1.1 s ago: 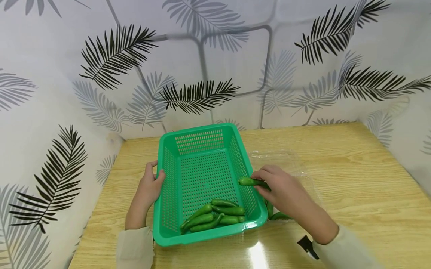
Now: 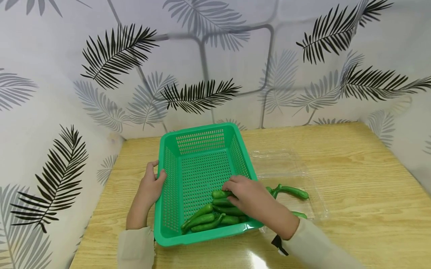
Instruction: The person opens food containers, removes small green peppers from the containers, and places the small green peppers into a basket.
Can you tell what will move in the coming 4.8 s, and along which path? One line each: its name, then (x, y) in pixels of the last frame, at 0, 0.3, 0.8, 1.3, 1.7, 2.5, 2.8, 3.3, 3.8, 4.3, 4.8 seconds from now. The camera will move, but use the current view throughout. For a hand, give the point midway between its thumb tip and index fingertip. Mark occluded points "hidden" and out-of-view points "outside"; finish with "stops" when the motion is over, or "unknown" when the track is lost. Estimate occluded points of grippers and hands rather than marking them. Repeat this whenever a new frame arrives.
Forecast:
small green pepper: (226, 194) (226, 200) (225, 204) (223, 205) (228, 205) stops
right hand: (226, 191) (225, 196) (228, 198) (225, 197) (223, 189) (254, 179) (272, 180) (285, 184) (283, 186) (285, 185) (286, 187)

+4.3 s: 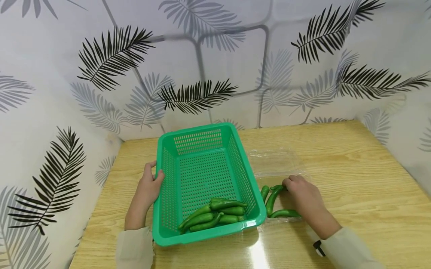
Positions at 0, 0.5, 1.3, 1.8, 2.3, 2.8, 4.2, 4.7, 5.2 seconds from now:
small green pepper: (281, 188) (283, 189) (286, 180) (261, 178) (238, 184) (226, 190) (221, 195) (218, 196) (227, 196)
right hand: (283, 184) (284, 185) (283, 178) (259, 177) (240, 181) (230, 186) (224, 189) (222, 189) (235, 180)

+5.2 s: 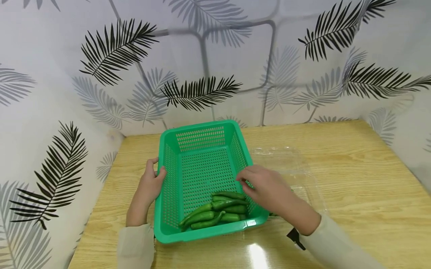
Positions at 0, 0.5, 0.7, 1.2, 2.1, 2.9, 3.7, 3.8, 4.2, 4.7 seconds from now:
small green pepper: (283, 204) (283, 204) (283, 204) (279, 204) (278, 202) (278, 200) (287, 191) (284, 190) (272, 188) (253, 183)
right hand: (238, 178) (262, 180) (268, 187) (276, 194) (273, 196) (275, 196) (282, 188) (280, 187) (268, 184) (251, 182)

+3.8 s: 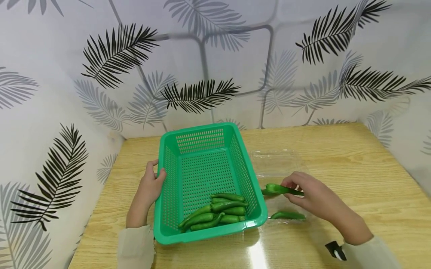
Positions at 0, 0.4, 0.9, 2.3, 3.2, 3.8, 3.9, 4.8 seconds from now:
small green pepper: (282, 190) (269, 187) (252, 183) (223, 192) (224, 191) (222, 189) (222, 189) (226, 189)
right hand: (279, 188) (267, 185) (250, 183) (225, 188) (230, 185) (222, 184) (222, 185) (256, 173)

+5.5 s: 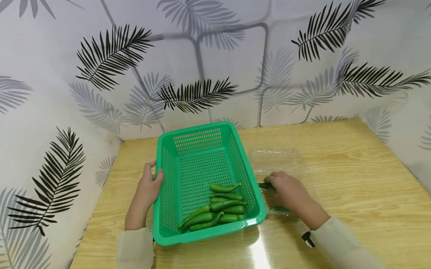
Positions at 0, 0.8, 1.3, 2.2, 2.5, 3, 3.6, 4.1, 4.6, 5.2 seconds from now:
small green pepper: (267, 185) (268, 187) (269, 185) (266, 171) (257, 171) (233, 176) (219, 186) (213, 191) (215, 199) (215, 199)
right hand: (263, 182) (264, 184) (266, 182) (259, 168) (251, 168) (233, 174) (222, 183) (216, 188) (219, 195) (219, 196)

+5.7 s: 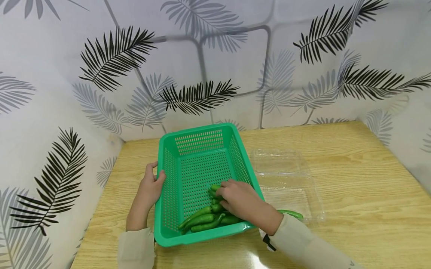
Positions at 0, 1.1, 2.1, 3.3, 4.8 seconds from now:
small green pepper: (290, 214) (290, 214) (284, 213) (285, 181) (229, 183)
right hand: (220, 196) (254, 182) (278, 206) (283, 180) (233, 178)

